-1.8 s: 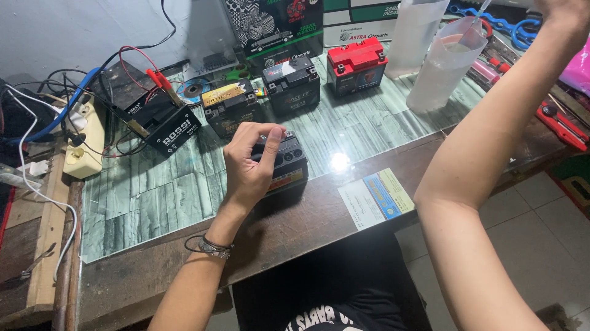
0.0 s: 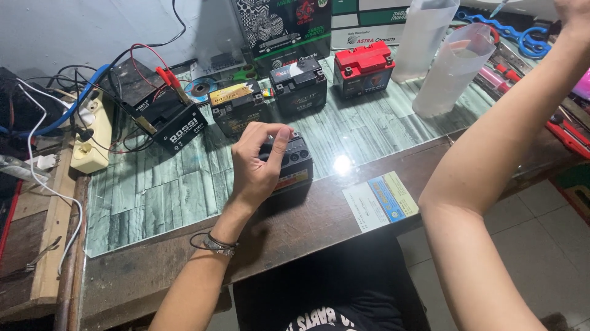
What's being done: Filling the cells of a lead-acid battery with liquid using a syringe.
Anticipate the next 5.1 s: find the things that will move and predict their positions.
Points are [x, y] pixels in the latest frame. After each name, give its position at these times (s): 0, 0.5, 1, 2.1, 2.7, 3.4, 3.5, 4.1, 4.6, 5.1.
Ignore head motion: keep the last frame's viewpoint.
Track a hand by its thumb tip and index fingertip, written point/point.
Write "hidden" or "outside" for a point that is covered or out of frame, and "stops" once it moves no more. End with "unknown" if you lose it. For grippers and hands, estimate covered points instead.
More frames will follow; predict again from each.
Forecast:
thin clear plastic syringe with white plunger: hidden hidden [342, 59] [285, 122] [283, 123] [283, 128] [284, 128] [286, 137] [287, 137] [283, 131]
left hand: [286, 129]/[294, 132] [279, 129]/[288, 128] [268, 133]/[283, 130] [265, 134]/[280, 129] [266, 134]/[281, 129] [291, 145]/[288, 141] [290, 144]/[286, 142] [293, 145]/[287, 149] [294, 147]/[287, 151] [293, 147]/[283, 152]

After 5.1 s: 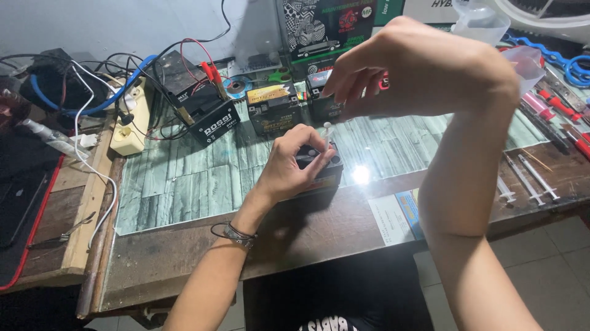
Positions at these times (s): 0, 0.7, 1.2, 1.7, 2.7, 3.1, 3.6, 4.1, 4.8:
right hand: [347, 109]/[335, 102] [336, 121]/[327, 132] [329, 122]/[341, 137] [328, 124]/[343, 136] [326, 126]/[332, 128] [337, 111]/[340, 122] [342, 109]/[338, 118] [339, 107]/[335, 116] [328, 102]/[326, 102]

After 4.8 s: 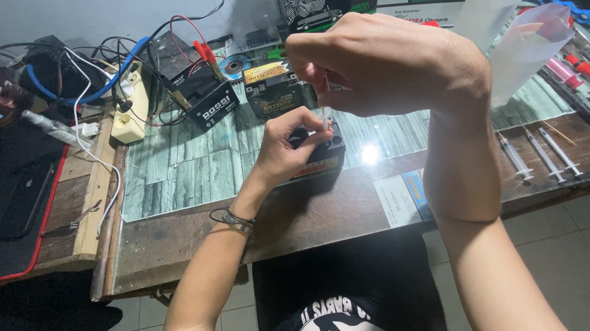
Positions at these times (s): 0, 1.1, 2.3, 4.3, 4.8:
thin clear plastic syringe with white plunger: [325, 116] [324, 111] [323, 106] [328, 99] [329, 99]
right hand: [321, 77]/[319, 77] [320, 67]/[327, 61] [325, 61]/[326, 46] unknown

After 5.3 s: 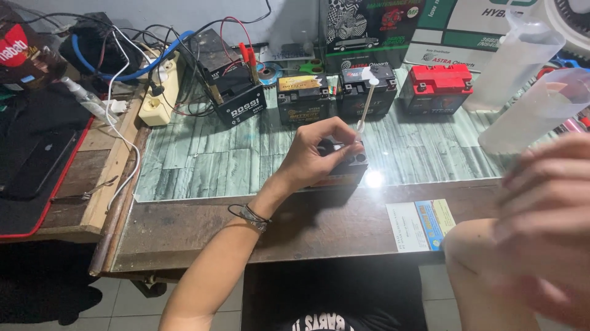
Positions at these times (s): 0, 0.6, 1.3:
thin clear plastic syringe with white plunger: [363, 114] [320, 88] [316, 89]
left hand: [363, 149]/[357, 144] [340, 125]/[335, 120] [337, 125]/[335, 118]
right hand: [488, 288]/[490, 250] [323, 130]/[300, 35] [311, 119]/[282, 36]

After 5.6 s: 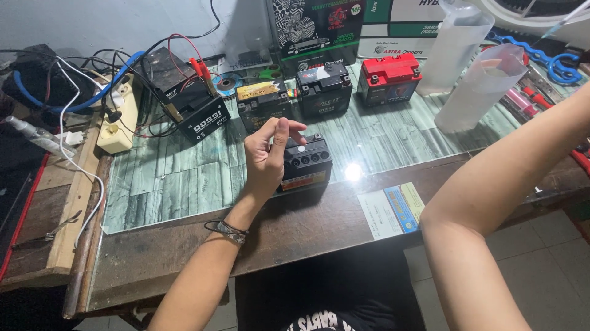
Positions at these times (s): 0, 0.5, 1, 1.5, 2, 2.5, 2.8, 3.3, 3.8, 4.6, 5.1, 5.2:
thin clear plastic syringe with white plunger: hidden hidden [386, 59] [352, 83] [331, 101] [338, 103] [334, 109] [330, 112] [329, 114] [328, 115] [326, 118] [326, 120]
left hand: [282, 122]/[305, 128] [281, 123]/[303, 127] [283, 126]/[301, 130] [280, 127]/[300, 132] [279, 127]/[290, 117] [283, 128]/[295, 119] stops

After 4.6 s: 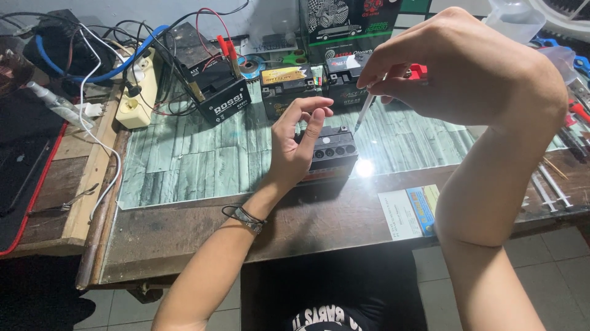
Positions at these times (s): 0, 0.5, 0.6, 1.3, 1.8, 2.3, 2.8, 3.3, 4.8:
thin clear plastic syringe with white plunger: [368, 103] [364, 107] [364, 109] [357, 120] [350, 128] [350, 126] [351, 125] [352, 126] [352, 121]
left hand: [322, 113]/[332, 105] [321, 113]/[333, 107] [321, 113]/[333, 107] [339, 125]/[342, 114] [353, 145]/[354, 132] [352, 144]/[349, 134] [352, 144]/[354, 135] stops
right hand: [377, 88]/[368, 88] [373, 89]/[368, 94] [377, 90]/[364, 96] [372, 99]/[355, 111] [366, 102]/[363, 125] [359, 105]/[354, 118] [363, 97]/[357, 113] [368, 95]/[366, 111] [369, 74]/[369, 71]

